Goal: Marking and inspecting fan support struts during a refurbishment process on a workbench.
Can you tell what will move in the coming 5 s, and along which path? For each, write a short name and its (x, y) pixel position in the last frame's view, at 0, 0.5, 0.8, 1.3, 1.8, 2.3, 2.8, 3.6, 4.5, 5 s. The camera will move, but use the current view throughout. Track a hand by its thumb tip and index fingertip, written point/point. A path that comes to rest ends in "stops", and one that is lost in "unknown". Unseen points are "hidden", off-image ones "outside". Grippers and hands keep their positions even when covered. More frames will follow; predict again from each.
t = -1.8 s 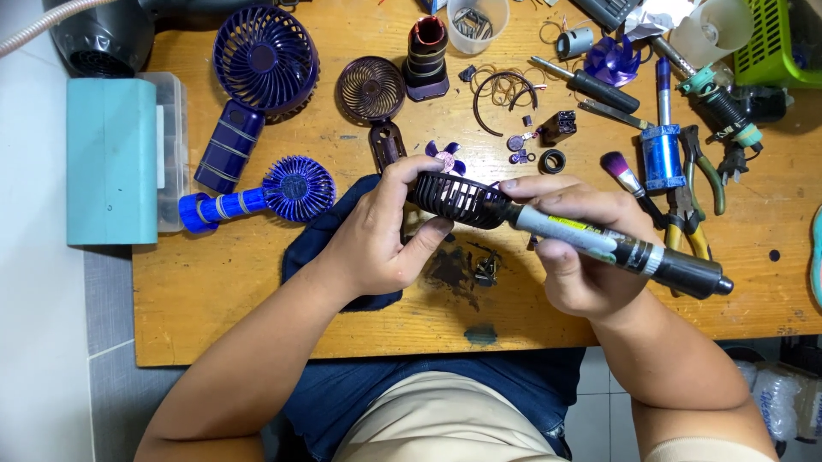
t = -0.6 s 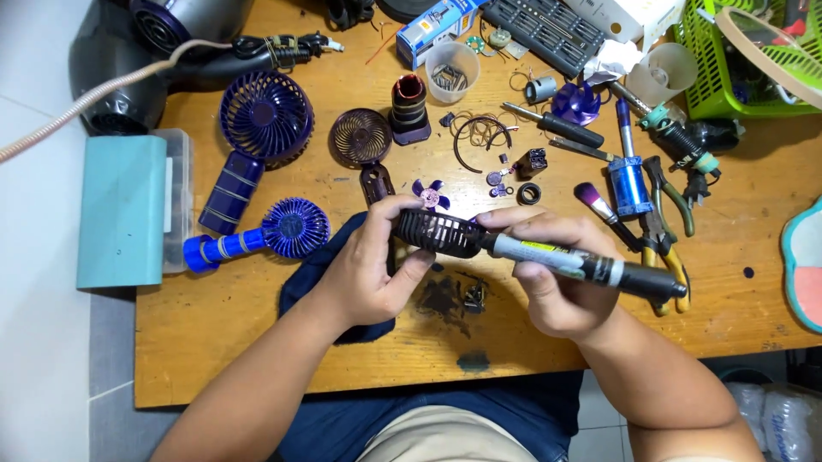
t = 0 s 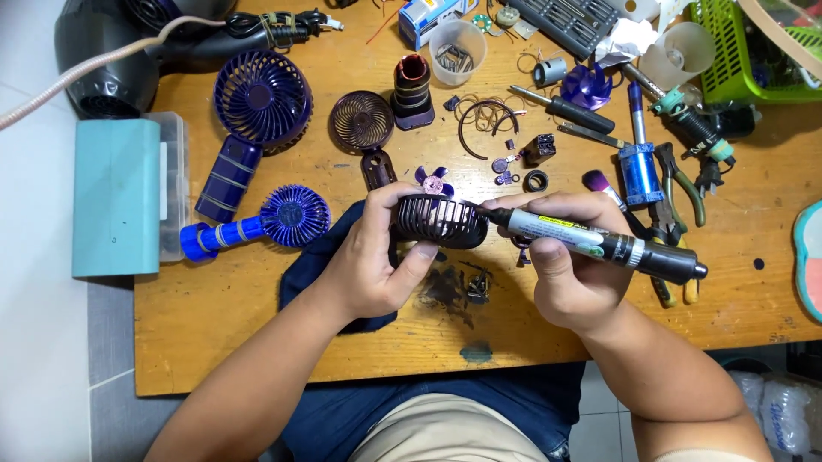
black and grey marker pen: (593, 243) (593, 246) (591, 247) (591, 248) (595, 255) (588, 262) (580, 260) (569, 261) (559, 270) (559, 271)
right hand: (539, 243)/(535, 212) (538, 248)/(534, 213) (537, 250)/(532, 216) (539, 251)/(530, 217) (538, 259)/(530, 225) (530, 266)/(525, 223) (522, 261)/(518, 219) (513, 261)/(511, 220) (499, 267)/(500, 227) (494, 266)/(498, 226)

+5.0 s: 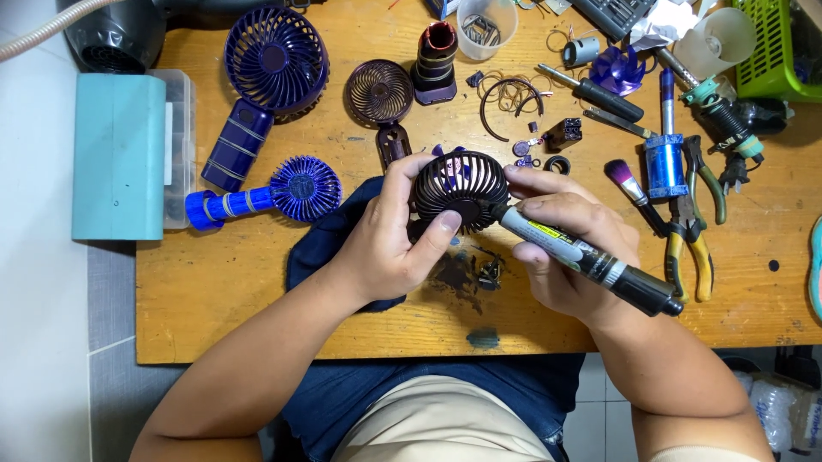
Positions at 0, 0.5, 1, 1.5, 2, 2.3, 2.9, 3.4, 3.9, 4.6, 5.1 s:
dark purple fan grille housing: (460, 193) (457, 194) (457, 201) (454, 205) (453, 205) (453, 206) (457, 208) (458, 209) (458, 213) stops
black and grey marker pen: (588, 261) (606, 225) (597, 210) (584, 229) (580, 235) (579, 241) (593, 251) (603, 255) (603, 267) (616, 263) (612, 266)
left hand: (451, 218)/(434, 162) (448, 210)/(442, 162) (454, 210)/(454, 171) (462, 220)/(455, 167) (462, 222)/(453, 167) (461, 224)/(453, 167) (464, 231)/(458, 169) (462, 237)/(458, 171) (462, 240)/(458, 174) (462, 245)/(460, 181) (458, 242)/(461, 183)
right hand: (519, 251)/(525, 210) (553, 225)/(545, 192) (537, 210)/(537, 180) (522, 230)/(521, 196) (518, 234)/(516, 200) (516, 242)/(514, 206) (526, 247)/(525, 208) (538, 257)/(534, 216) (540, 265)/(537, 222) (550, 264)/(546, 221) (544, 271)/(543, 227)

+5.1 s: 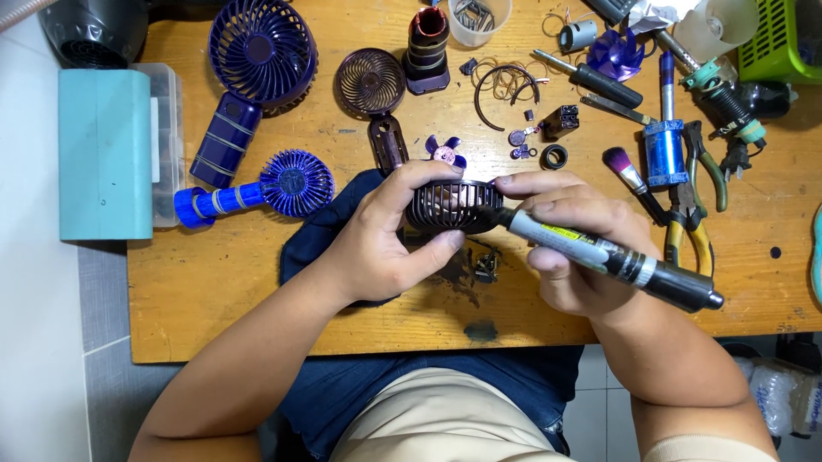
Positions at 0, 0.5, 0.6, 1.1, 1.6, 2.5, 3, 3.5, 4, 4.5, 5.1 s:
black and grey marker pen: (609, 258) (607, 265) (611, 257) (609, 264) (608, 263) (590, 231) (624, 246) (612, 261) (601, 260) stops
left hand: (453, 235)/(453, 174) (450, 237)/(454, 179) (453, 238)/(455, 181) (450, 240)/(459, 190) (451, 238)/(461, 193) (461, 232)/(452, 181) (465, 228)/(456, 185) (456, 222)/(458, 187) (449, 218)/(459, 186) (449, 220)/(460, 187) (459, 220)/(457, 183)
right hand: (539, 263)/(538, 219) (536, 267)/(537, 222) (539, 263)/(540, 218) (535, 265)/(538, 221) (538, 263)/(540, 219) (541, 221)/(543, 179) (578, 240)/(583, 190) (546, 265)/(545, 218) (528, 259)/(529, 216) (535, 259)/(531, 216) (538, 262)/(529, 220)

